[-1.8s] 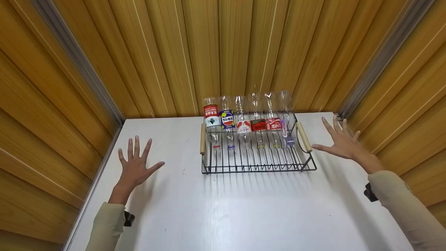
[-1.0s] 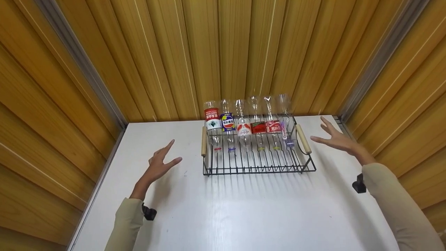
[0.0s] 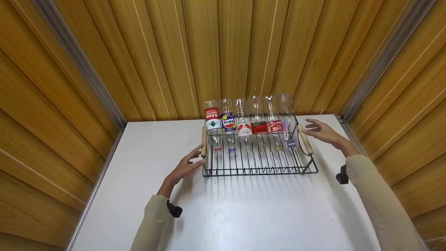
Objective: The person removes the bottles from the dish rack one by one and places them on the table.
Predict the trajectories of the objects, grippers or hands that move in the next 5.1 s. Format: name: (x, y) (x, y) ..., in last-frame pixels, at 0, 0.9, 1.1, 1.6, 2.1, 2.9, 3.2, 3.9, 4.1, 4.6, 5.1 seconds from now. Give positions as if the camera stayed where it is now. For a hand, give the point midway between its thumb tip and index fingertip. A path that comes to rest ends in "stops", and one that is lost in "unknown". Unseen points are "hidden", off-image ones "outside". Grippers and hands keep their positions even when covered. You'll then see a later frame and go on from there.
clear bottle with purple label: (288, 122) (288, 122) (288, 122) (288, 121) (288, 121) (292, 114) (290, 114) (277, 124) (272, 127) (264, 142) (260, 144)
right hand: (308, 128) (298, 122) (296, 123) (293, 123) (293, 122) (299, 114) (298, 115) (286, 124) (282, 128) (274, 142) (272, 146)

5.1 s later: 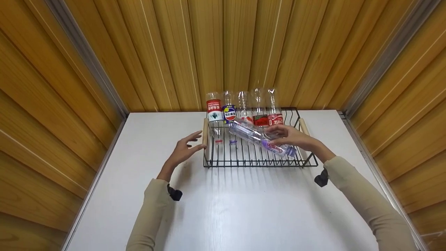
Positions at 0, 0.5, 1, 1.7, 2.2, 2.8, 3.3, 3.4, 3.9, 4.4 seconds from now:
clear bottle with purple label: (261, 138) (260, 142) (252, 148) (250, 155) (242, 157) (227, 145) (219, 138) (218, 137) (206, 129) (195, 123)
left hand: (207, 140) (219, 139) (232, 149) (237, 155) (230, 157) (214, 150) (208, 146) (207, 146) (200, 142) (195, 141)
right hand: (273, 140) (271, 143) (263, 149) (258, 154) (267, 147) (305, 128) (309, 136) stops

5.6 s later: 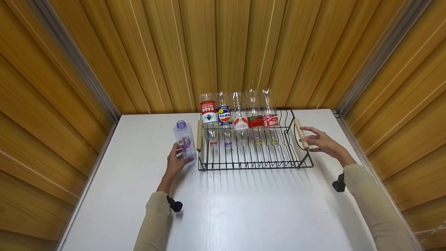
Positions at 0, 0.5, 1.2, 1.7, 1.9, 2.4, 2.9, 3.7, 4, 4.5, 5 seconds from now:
clear bottle with purple label: (185, 141) (187, 135) (188, 128) stops
left hand: (192, 152) (193, 146) (194, 141) (194, 140) (194, 140) (188, 142) (183, 150) (203, 152) stops
right hand: (306, 136) (306, 136) (306, 136) (306, 135) (306, 135) (306, 135) (306, 135) (305, 135) (305, 128) (287, 119) (278, 123)

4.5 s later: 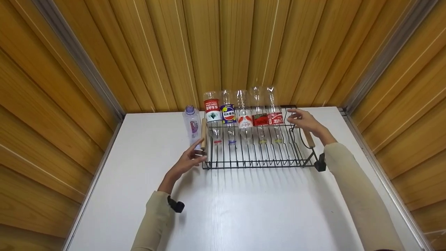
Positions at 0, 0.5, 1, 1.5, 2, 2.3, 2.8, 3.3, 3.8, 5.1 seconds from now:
clear Coca-Cola bottle with red and white label: (275, 116) (275, 116) (275, 115) (279, 114) (283, 112) (283, 113) (278, 117) (265, 124) (251, 143) (247, 156)
left hand: (209, 150) (208, 150) (208, 150) (208, 150) (208, 150) (209, 149) (208, 149) (208, 149) (208, 149) (230, 156)
right hand: (292, 117) (282, 121) (281, 123) (283, 123) (289, 120) (290, 121) (289, 126) (280, 133) (271, 145) (267, 156)

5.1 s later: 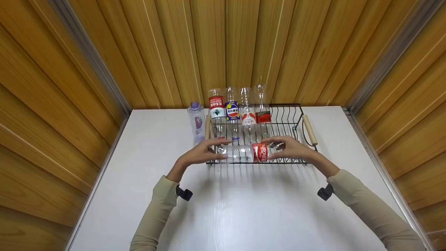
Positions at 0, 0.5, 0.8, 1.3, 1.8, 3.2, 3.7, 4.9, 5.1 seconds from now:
clear Coca-Cola bottle with red and white label: (249, 153) (249, 159) (249, 158) (245, 153) (228, 137) (176, 121) (176, 129) (182, 128) (182, 127)
left hand: (233, 152) (237, 163) (238, 162) (233, 158) (218, 148) (187, 136) (186, 141) (188, 138) (189, 138)
right hand: (269, 153) (268, 158) (271, 157) (297, 137) (316, 133) (316, 137) stops

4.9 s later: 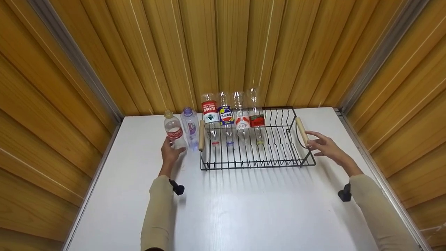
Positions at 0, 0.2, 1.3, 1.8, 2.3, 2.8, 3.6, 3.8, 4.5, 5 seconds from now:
left hand: (182, 144) (183, 144) (172, 149) (184, 156) (204, 159) (209, 158) stops
right hand: (311, 139) (311, 139) (311, 138) (312, 139) (311, 138) (312, 139) (308, 120) (296, 119) (271, 124) (265, 125)

